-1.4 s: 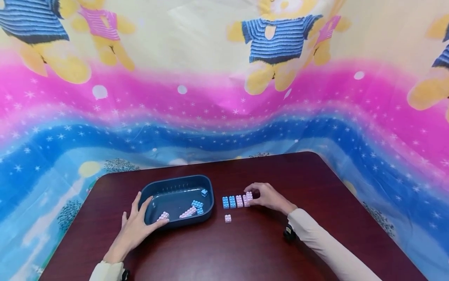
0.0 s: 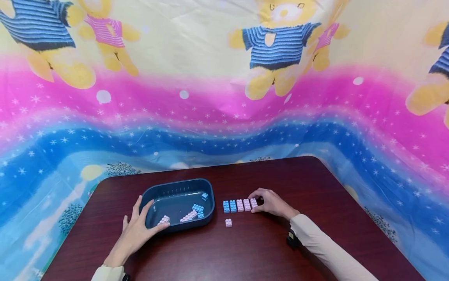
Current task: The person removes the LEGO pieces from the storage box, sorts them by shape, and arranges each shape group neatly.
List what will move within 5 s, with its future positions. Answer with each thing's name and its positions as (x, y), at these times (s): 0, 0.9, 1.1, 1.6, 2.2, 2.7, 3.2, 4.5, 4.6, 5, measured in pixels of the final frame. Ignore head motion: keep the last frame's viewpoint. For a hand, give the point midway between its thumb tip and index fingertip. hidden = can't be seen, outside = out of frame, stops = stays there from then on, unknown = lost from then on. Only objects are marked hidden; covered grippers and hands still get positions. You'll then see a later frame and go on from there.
right hand: (252, 206) (227, 194) (211, 196) (194, 209) (194, 214) (193, 209) stops

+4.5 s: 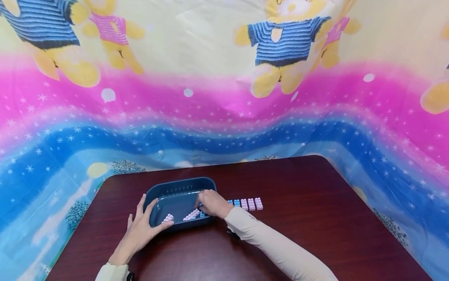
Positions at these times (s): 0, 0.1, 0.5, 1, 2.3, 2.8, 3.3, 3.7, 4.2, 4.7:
blue six-stud LEGO brick: (200, 207) (200, 207) (199, 207) (197, 207) (214, 196) (229, 192) (243, 196) (253, 199) (261, 200) (268, 202)
right hand: (199, 208) (198, 208) (198, 208) (195, 208) (213, 197) (227, 194) (242, 197) (251, 200) (260, 199) (266, 201)

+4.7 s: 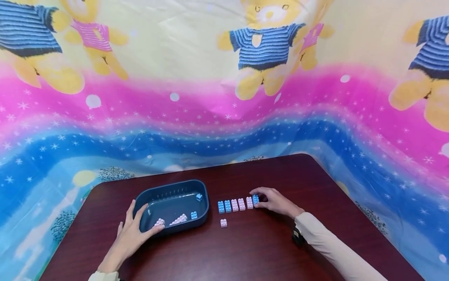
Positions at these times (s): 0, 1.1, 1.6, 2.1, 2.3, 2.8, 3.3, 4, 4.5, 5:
right hand: (255, 200) (255, 203) (252, 202) (254, 201) (252, 202) (249, 197) (231, 192) (197, 195) (178, 205) (164, 213)

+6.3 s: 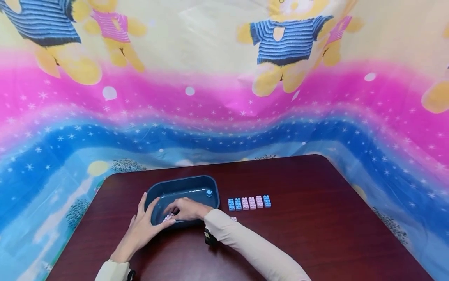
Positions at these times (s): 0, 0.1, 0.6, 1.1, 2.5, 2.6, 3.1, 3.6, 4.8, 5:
pink six-stud LEGO brick: (169, 217) (169, 217) (170, 217) (170, 218) (173, 204) (176, 204) (181, 203) (187, 202) (221, 188) (228, 189)
right hand: (168, 219) (168, 219) (171, 221) (172, 221) (171, 206) (173, 206) (178, 206) (184, 206) (218, 191) (225, 192)

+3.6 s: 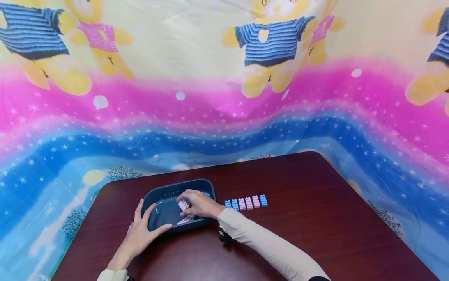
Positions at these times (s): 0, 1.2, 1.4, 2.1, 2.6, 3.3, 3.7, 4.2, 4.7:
pink six-stud LEGO brick: (183, 205) (216, 190) (223, 191) (246, 195) (260, 193) (269, 195) (274, 198) stops
right hand: (180, 209) (213, 193) (220, 194) (243, 198) (258, 196) (267, 197) (272, 199) (269, 202) (268, 200)

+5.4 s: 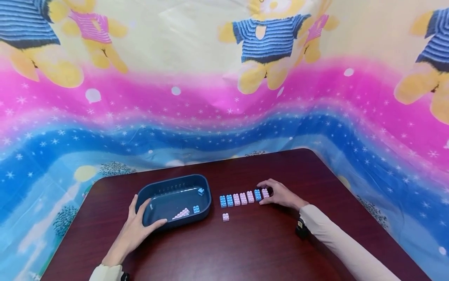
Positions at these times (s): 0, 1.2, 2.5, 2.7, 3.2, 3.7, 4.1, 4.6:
right hand: (261, 195) (226, 185) (181, 208) (181, 209) (180, 213) (181, 215) (179, 212) (177, 209)

